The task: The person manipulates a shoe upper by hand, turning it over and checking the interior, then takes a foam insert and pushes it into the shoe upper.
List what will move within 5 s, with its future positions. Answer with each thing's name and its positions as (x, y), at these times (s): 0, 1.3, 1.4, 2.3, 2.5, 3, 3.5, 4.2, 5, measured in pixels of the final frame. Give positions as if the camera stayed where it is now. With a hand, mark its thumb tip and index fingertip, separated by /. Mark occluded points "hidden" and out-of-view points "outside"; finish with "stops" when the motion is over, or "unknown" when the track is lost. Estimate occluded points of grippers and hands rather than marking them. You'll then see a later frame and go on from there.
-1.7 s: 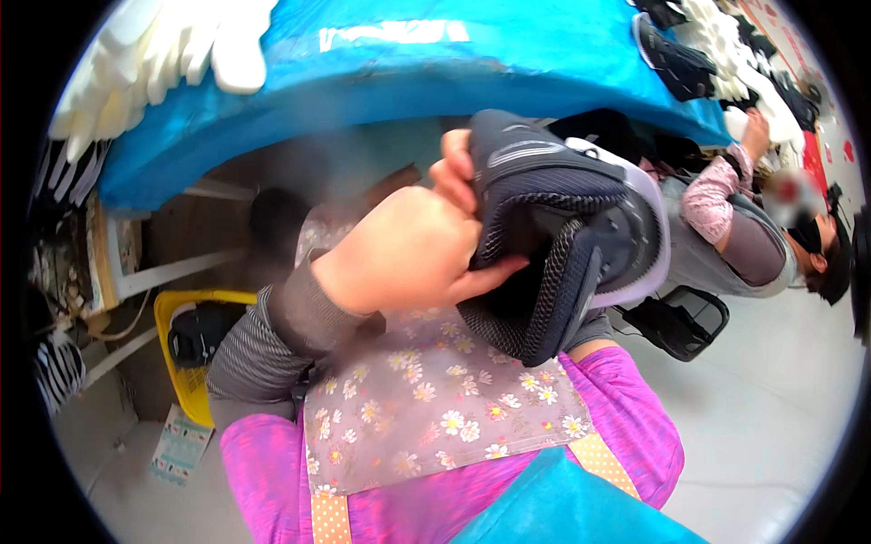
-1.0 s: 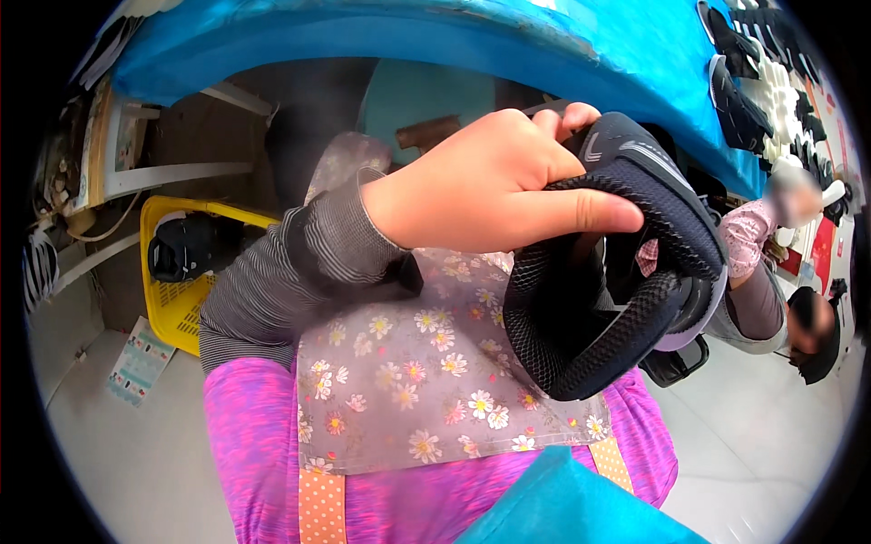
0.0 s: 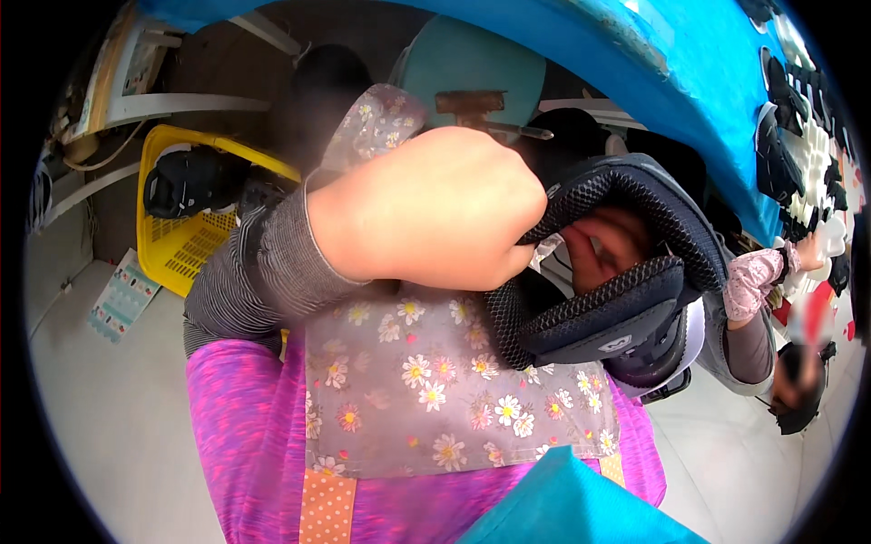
dark navy shoe upper: (608, 269) (600, 258) (604, 266) (633, 267) (641, 247) (624, 273) (614, 277) (624, 278) (596, 271)
left hand: (513, 240)/(484, 219) (507, 244)/(471, 224) (519, 248)/(482, 224) (594, 239)/(542, 209) (586, 277)/(550, 244) (598, 259)/(613, 232) (600, 228)/(602, 204) (542, 280)/(521, 238) (487, 256)/(476, 230)
right hand: (559, 240)/(582, 216) (540, 221)/(575, 139) (545, 198)/(579, 125) (668, 160)/(642, 147) (634, 152)/(595, 139) (637, 173)/(625, 139) (592, 172)/(599, 147) (636, 212)/(607, 154) (522, 250)/(545, 223)

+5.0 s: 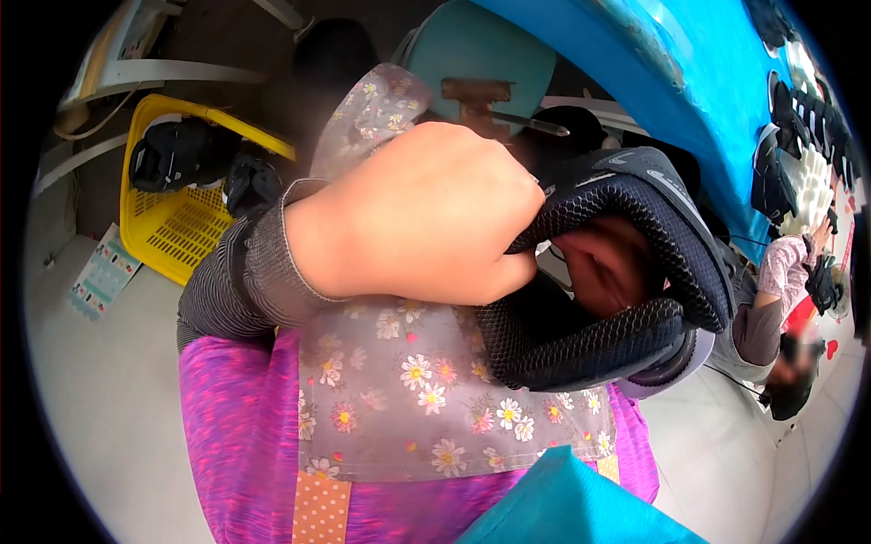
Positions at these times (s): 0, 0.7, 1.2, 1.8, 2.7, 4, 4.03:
dark navy shoe upper: (612, 272) (607, 266) (607, 259) (605, 254) (626, 238) (634, 225) (630, 224)
left hand: (505, 247)/(494, 220) (514, 238)/(486, 206) (508, 228)/(482, 210) (504, 240)/(475, 209) (572, 243)/(515, 202) (569, 237)/(533, 205) (563, 241)/(532, 207)
right hand: (538, 244)/(565, 219) (544, 231)/(556, 217) (537, 229)/(558, 212) (548, 232)/(588, 175) (648, 161)/(608, 128) (643, 156)/(590, 138) (634, 150)/(580, 138)

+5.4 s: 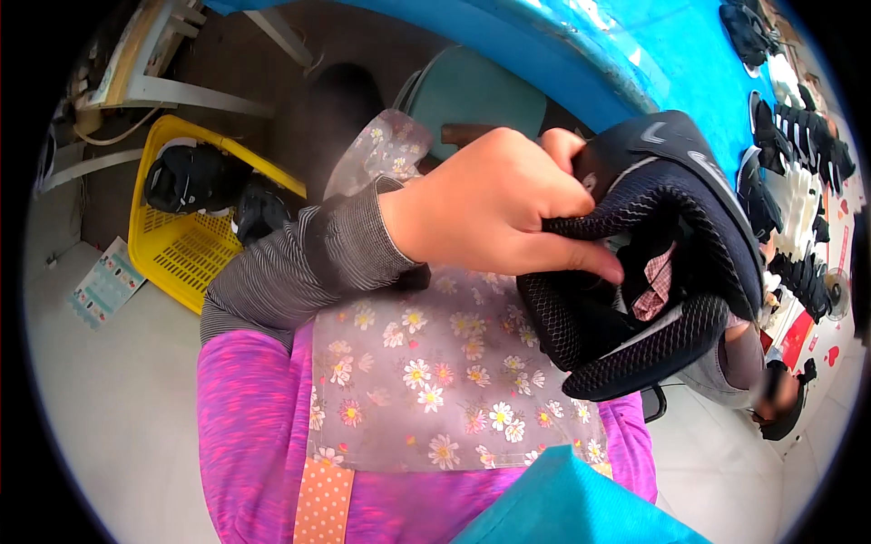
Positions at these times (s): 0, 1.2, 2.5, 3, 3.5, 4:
dark navy shoe upper: (645, 256) (629, 255) (611, 233) (622, 239) (594, 244) (623, 293)
left hand: (582, 274)/(571, 231) (582, 239)/(578, 213) (586, 262)/(590, 228) (588, 282)/(586, 246) (542, 189)/(512, 170) (579, 219)/(557, 198)
right hand: (584, 188)/(567, 184) (640, 192)/(608, 158) (551, 160)/(510, 166) (554, 166)/(522, 163) (573, 206)/(538, 182) (652, 153)/(633, 118)

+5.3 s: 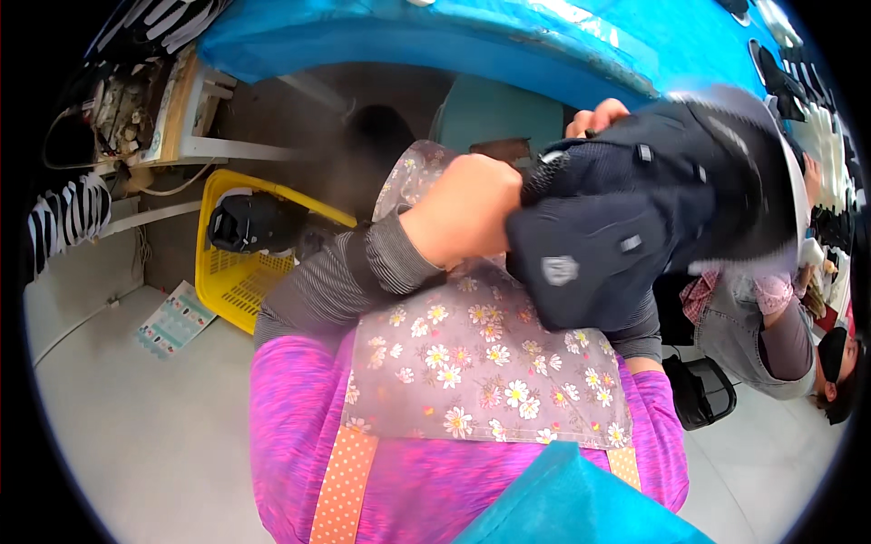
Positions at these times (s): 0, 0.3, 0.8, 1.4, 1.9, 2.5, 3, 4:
dark navy shoe upper: (648, 211) (652, 216) (650, 212) (656, 204) (595, 157) (451, 57) (506, 12) (569, 70)
left hand: (527, 223)/(507, 210) (546, 216)/(533, 196) (548, 183)/(539, 155) (530, 197)/(517, 174) (463, 117)/(479, 140) (440, 89)/(473, 93) (473, 154)/(465, 95) (478, 114)/(465, 68)
right hand: (621, 147)/(601, 122) (621, 137)/(601, 112) (596, 169)/(575, 144) (613, 151)/(595, 126) (563, 141)/(546, 122) (575, 73)/(552, 74) (638, 66)/(593, 87) (549, 119)/(543, 96)

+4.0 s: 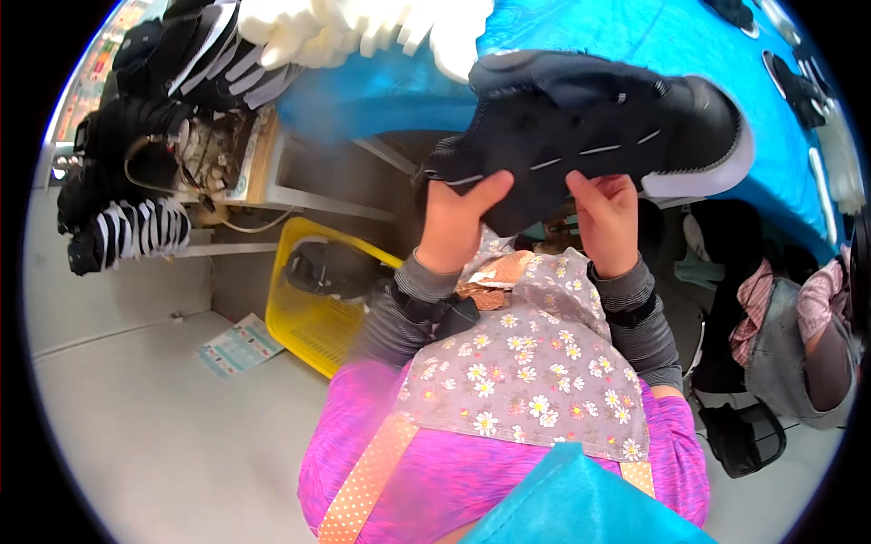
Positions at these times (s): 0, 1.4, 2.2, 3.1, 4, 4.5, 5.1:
dark navy shoe upper: (582, 133) (340, 367) (389, 393) (380, 379) (378, 370) (384, 367) (378, 373)
left hand: (510, 182)/(500, 142) (354, 387)/(344, 392) (387, 409)/(391, 410) (398, 377)/(394, 386) (364, 352)/(381, 353) (409, 351)/(407, 365) (407, 370)/(404, 367)
right hand: (570, 180)/(566, 159) (498, 213)/(490, 218) (518, 216)/(511, 222) (517, 227)/(509, 232) (522, 230)/(515, 237) (513, 240)/(506, 246) (535, 230)/(525, 231)

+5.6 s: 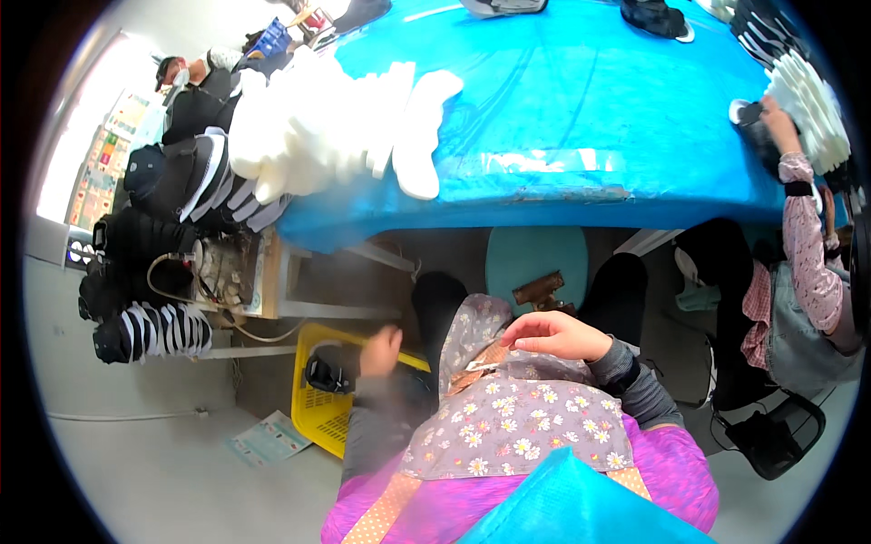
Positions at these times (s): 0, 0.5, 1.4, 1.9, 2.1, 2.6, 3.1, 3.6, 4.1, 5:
white foam insert: (422, 133) (422, 133) (504, 73) (528, 134) (513, 131) (512, 154) (502, 163) (499, 162) (496, 165) (488, 165)
gray and black shoe upper: (504, 7) (504, 7) (504, 7) (504, 7) (504, 7) (504, 7) outside outside outside outside
left hand: (400, 333)/(393, 329) (435, 195)/(421, 161) (435, 173)/(427, 162) (467, 147)/(440, 123) (450, 149)/(433, 138) (455, 167)/(438, 154) (458, 174)/(438, 162) stops
right hand: (518, 346)/(505, 341) (478, 239)/(473, 200) (534, 83)/(524, 77) (606, 126)/(583, 117) (573, 111)/(568, 115) (537, 34)/(545, 31) (519, 11)/(528, 8) (522, 14)/(529, 10) (513, 8)/(521, 5) (523, 3)/(532, 8)

